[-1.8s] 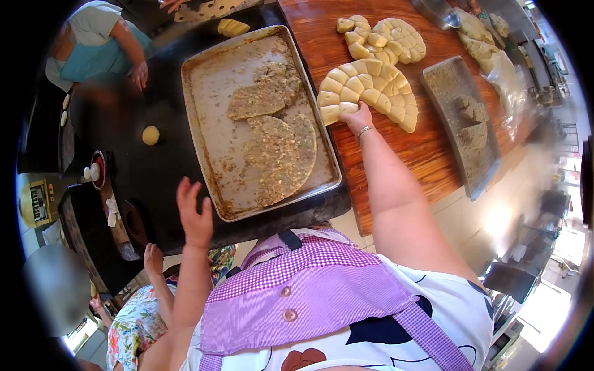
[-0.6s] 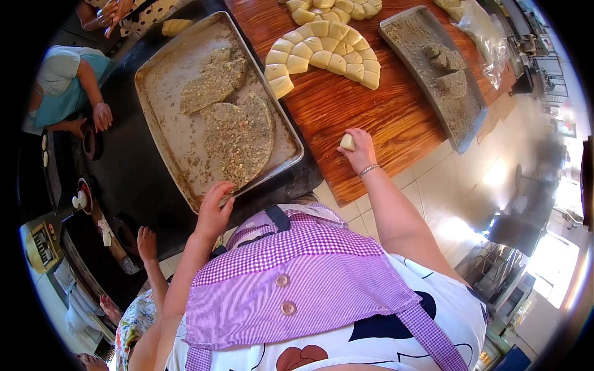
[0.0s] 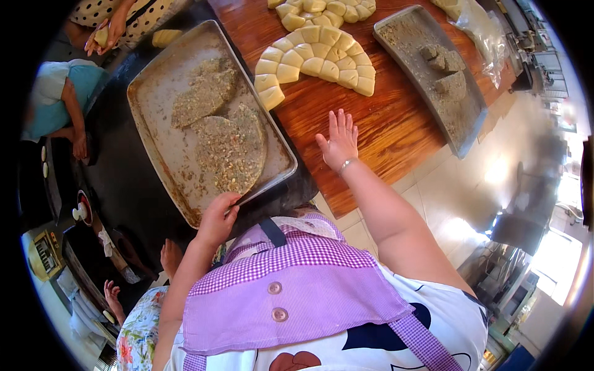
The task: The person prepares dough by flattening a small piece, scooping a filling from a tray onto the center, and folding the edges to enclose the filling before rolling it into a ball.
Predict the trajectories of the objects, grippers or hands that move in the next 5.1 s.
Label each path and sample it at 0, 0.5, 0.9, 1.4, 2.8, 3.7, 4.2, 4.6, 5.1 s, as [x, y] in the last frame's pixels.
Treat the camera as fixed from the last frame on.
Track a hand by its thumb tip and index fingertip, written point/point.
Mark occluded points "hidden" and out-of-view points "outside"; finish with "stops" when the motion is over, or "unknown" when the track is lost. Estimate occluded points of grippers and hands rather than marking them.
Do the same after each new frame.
pale dough piece: [335, 151] [329, 150] [343, 150] [285, 204] [215, 244] [211, 245] [194, 235] [192, 209] [201, 192]
lump of nutty filling: hidden hidden hidden hidden hidden [196, 179] [191, 230] [191, 209] [207, 191]
left hand: [234, 208]/[236, 197] [245, 219]/[244, 207] [237, 216]/[237, 207] [234, 203]/[256, 197] [190, 243]/[207, 228] [192, 245]/[203, 231] [169, 233]/[185, 210] [168, 207]/[181, 190] [180, 191]/[195, 174]
right hand: [315, 138]/[328, 113] [322, 149]/[336, 125] [349, 150]/[362, 139] [298, 198]/[291, 187] [199, 167]/[196, 151] [207, 190]/[194, 172] [203, 240]/[159, 224] [206, 182]/[198, 148] [208, 162]/[198, 177]

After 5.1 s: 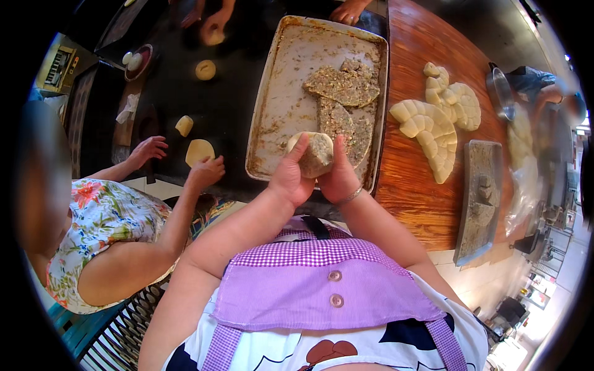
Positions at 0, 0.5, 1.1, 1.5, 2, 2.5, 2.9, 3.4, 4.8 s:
pale dough piece: [308, 151] [320, 145] [336, 141] [339, 138] [358, 122] [373, 123] [373, 122] [370, 121] [390, 180]
lump of nutty filling: [316, 155] [321, 159] [340, 146] [350, 141] [362, 136] [364, 133] [366, 130] [366, 124] hidden
left hand: [301, 134]/[318, 135] [316, 139]/[317, 131] [321, 126]/[334, 122] [343, 139]/[336, 124] [356, 106]/[346, 93] [371, 118]/[371, 103] [354, 100]/[371, 96] [349, 96]/[368, 99] [396, 157]/[398, 149]
right hand: [341, 137]/[309, 138] [325, 138]/[320, 129] [369, 121]/[335, 117] [351, 134]/[339, 127] [384, 111]/[350, 102] [377, 119]/[370, 108] [393, 116]/[380, 107] [384, 120]/[385, 100] [410, 149]/[381, 136]

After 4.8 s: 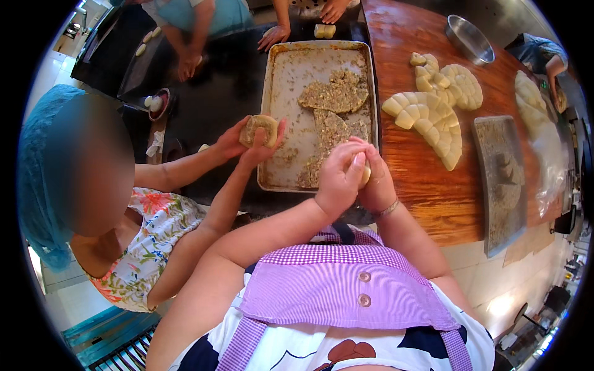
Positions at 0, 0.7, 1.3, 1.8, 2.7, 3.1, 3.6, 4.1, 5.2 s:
pale dough piece: [363, 173] [362, 182] [353, 172] [355, 179] [348, 183] [347, 176] [349, 175] [348, 174] [351, 166]
left hand: [361, 154]/[365, 147] [365, 170]/[365, 156] [361, 167]/[356, 152] [363, 192]/[358, 162] [358, 182]/[355, 171] [357, 178]/[347, 152] [358, 175]/[353, 164] [352, 167]/[354, 163] [355, 167]/[350, 155]
right hand: [375, 145]/[354, 139] [379, 143]/[346, 149] [375, 144]/[335, 151] [376, 149]/[332, 158] [367, 148]/[323, 154] [366, 146]/[330, 147] [342, 175]/[335, 167] [368, 145]/[335, 146] [362, 152]/[341, 155]

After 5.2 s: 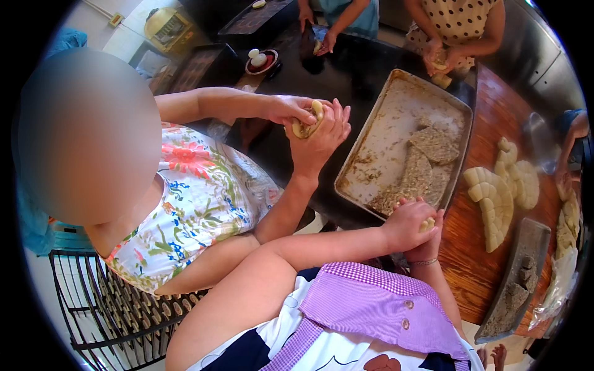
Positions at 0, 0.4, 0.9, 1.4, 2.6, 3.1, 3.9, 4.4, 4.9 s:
pale dough piece: [426, 224] [429, 230] [433, 232] [434, 235] [402, 202] [323, 93] [323, 93] hidden hidden
pale dough piece: hidden hidden hidden hidden [488, 223] [488, 223] [453, 256] [474, 231] [447, 262]
pale dough piece: hidden hidden hidden hidden [487, 211] [487, 211] [466, 244] [488, 215] [488, 215]
left hand: [434, 229]/[433, 215] [436, 233]/[437, 228] [441, 244]/[442, 225] [443, 242]/[446, 225] [398, 183]/[405, 186] [336, 121]/[323, 106] [375, 196]/[382, 188] [397, 214]/[404, 209] [380, 216]/[386, 213]
right hand: [440, 214]/[417, 206] [444, 216]/[423, 204] [453, 217]/[428, 204] [458, 211]/[428, 198] [426, 203]/[409, 195] [459, 232]/[471, 230] [452, 251]/[460, 248] [474, 223]/[478, 223] [433, 265]/[454, 255]

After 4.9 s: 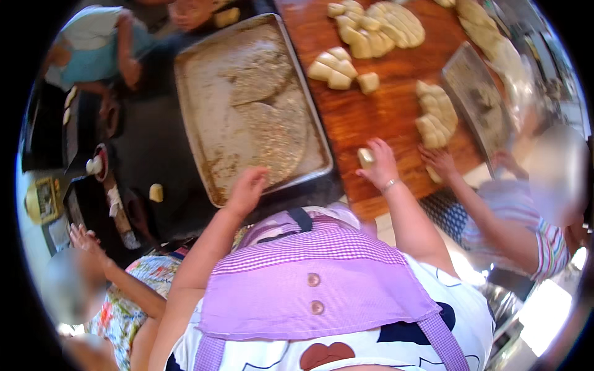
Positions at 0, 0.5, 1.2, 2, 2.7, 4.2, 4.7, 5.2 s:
pale dough piece: [366, 158] [364, 157] [354, 168] [365, 164] [200, 191] [204, 187] [221, 163] [226, 149]
lump of nutty filling: hidden hidden hidden hidden hidden [216, 180] [238, 165] [234, 146]
left hand: [263, 180]/[266, 173] [269, 182]/[273, 174] [268, 189]/[272, 181] [254, 169]/[257, 161] [176, 192]/[195, 173] [198, 172]/[213, 157] [226, 158]/[230, 147] [212, 152]/[221, 139]
right hand: [359, 170]/[370, 145] [351, 159]/[361, 132] [344, 145]/[357, 122] [371, 164]/[381, 160] [259, 152]/[254, 140] [225, 184]/[202, 166] [236, 142]/[227, 147] [245, 130]/[234, 130]

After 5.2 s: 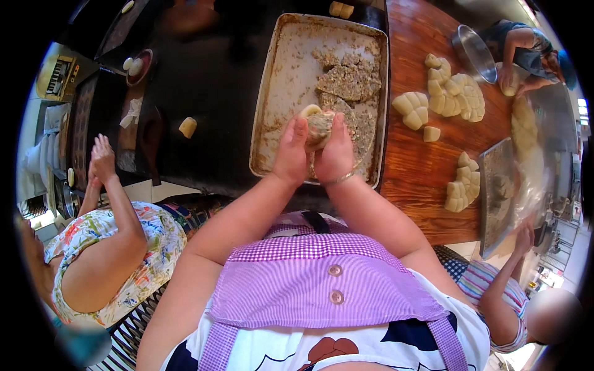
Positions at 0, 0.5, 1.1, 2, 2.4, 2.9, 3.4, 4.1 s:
pale dough piece: [316, 125] [306, 135] [317, 139] [316, 142] [333, 144] [310, 133] [305, 136] [283, 145]
lump of nutty filling: [319, 126] [312, 144] [317, 143] [314, 139] hidden hidden hidden hidden
left hand: [299, 119]/[308, 112] [308, 135]/[305, 119] [311, 121]/[310, 109] [301, 121]/[322, 113] [316, 119]/[315, 108] [313, 128]/[315, 118] [313, 139]/[307, 118] [270, 123]/[286, 120]
right hand: [338, 118]/[322, 112] [321, 124]/[308, 119] [335, 119]/[312, 118] [344, 130]/[332, 111] [347, 125]/[333, 114] [326, 130]/[318, 125] [319, 130]/[312, 125] [291, 120]/[287, 107]

